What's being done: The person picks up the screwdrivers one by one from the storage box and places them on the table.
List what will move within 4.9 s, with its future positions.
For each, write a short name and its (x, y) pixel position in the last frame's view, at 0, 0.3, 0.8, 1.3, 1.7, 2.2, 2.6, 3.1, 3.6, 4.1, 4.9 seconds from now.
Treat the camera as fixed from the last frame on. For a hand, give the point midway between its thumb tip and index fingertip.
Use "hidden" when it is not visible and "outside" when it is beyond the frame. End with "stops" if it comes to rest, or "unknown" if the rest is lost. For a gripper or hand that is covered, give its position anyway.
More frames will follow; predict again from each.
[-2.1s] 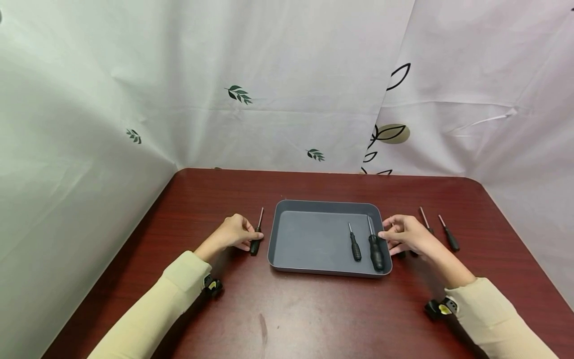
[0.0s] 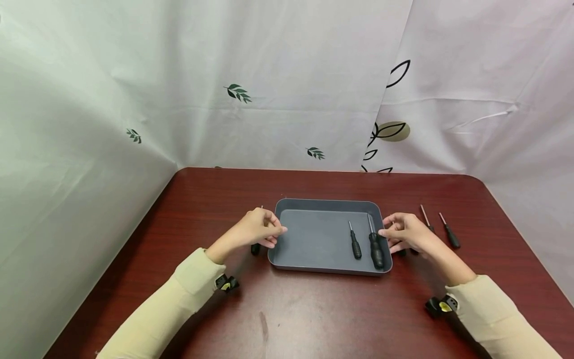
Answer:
left hand: (278, 234) (289, 237) (308, 243) (321, 245) (328, 243) (343, 242) (347, 241) (354, 241) stops

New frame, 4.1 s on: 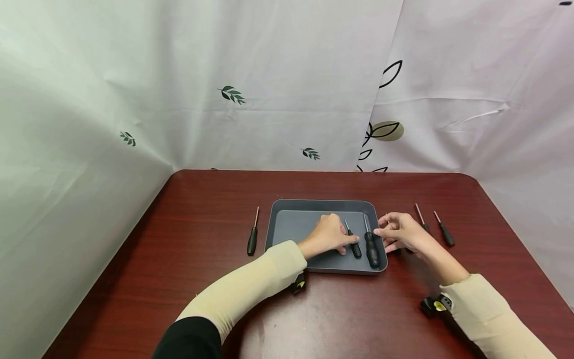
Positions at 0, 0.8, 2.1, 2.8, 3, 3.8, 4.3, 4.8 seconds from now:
small black-handled screwdriver: (353, 242) (352, 241) (350, 240) (348, 241) (347, 240) (341, 236) (336, 235) (332, 232)
left hand: (352, 244) (352, 243) (349, 243) (350, 242) (349, 241) (341, 236) (335, 235) (332, 231)

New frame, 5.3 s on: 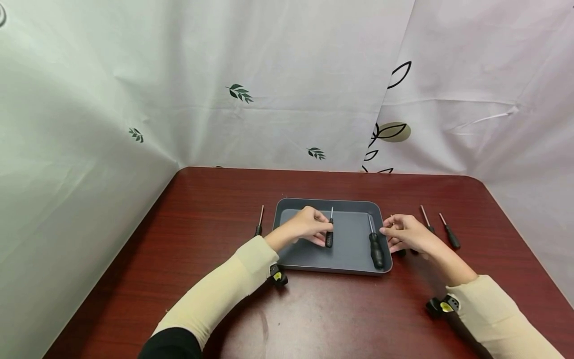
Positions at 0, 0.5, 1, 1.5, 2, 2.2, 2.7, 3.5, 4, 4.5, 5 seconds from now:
small black-handled screwdriver: (330, 230) (325, 230) (320, 230) (308, 227) (296, 226) (292, 226) (281, 223) (265, 221) (254, 220) (248, 221) (245, 223)
left hand: (329, 229) (324, 230) (318, 230) (306, 227) (295, 226) (290, 226) (278, 222) (260, 219) (248, 220) (242, 221) (240, 224)

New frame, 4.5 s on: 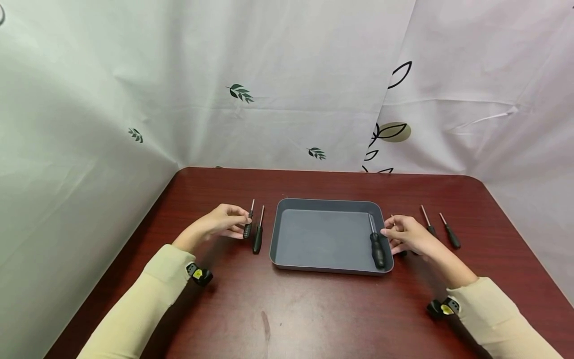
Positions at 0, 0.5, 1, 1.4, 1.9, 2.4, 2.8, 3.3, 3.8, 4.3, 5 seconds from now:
left hand: (243, 221) (240, 224) (237, 224) (238, 225) (237, 225) (236, 226) (236, 228) (236, 227) (234, 224) (241, 222) (259, 224)

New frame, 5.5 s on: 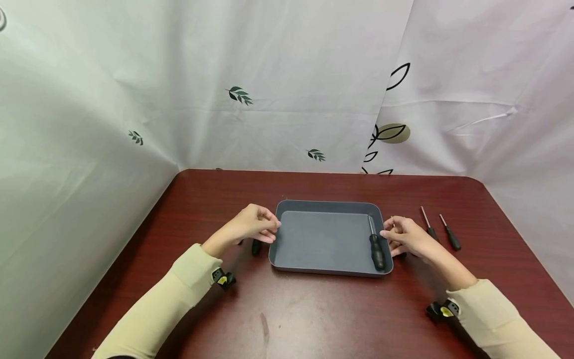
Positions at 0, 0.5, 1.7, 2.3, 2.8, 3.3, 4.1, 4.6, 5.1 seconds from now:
left hand: (273, 228) (295, 233) (346, 245) (361, 242) (368, 245) (374, 249) stops

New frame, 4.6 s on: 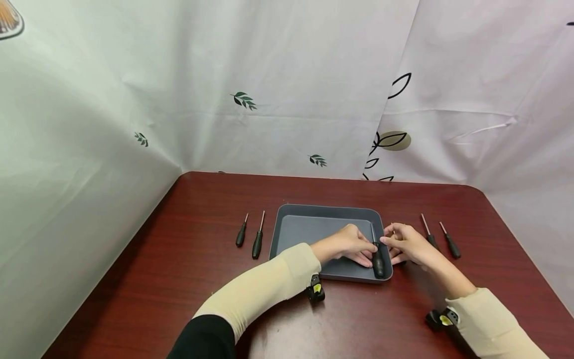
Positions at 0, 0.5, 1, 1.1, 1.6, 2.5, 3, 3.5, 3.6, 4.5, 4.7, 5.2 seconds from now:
large thick black-handled screwdriver: (377, 253) (377, 253) (378, 253) (378, 253) (379, 253) (373, 250) (368, 246) (363, 244) (362, 243) (348, 239) (344, 236) (336, 232)
left hand: (375, 254) (376, 254) (378, 255) (378, 255) (381, 255) (375, 252) (370, 250) (364, 248) (363, 247) (347, 240) (344, 238) (335, 233)

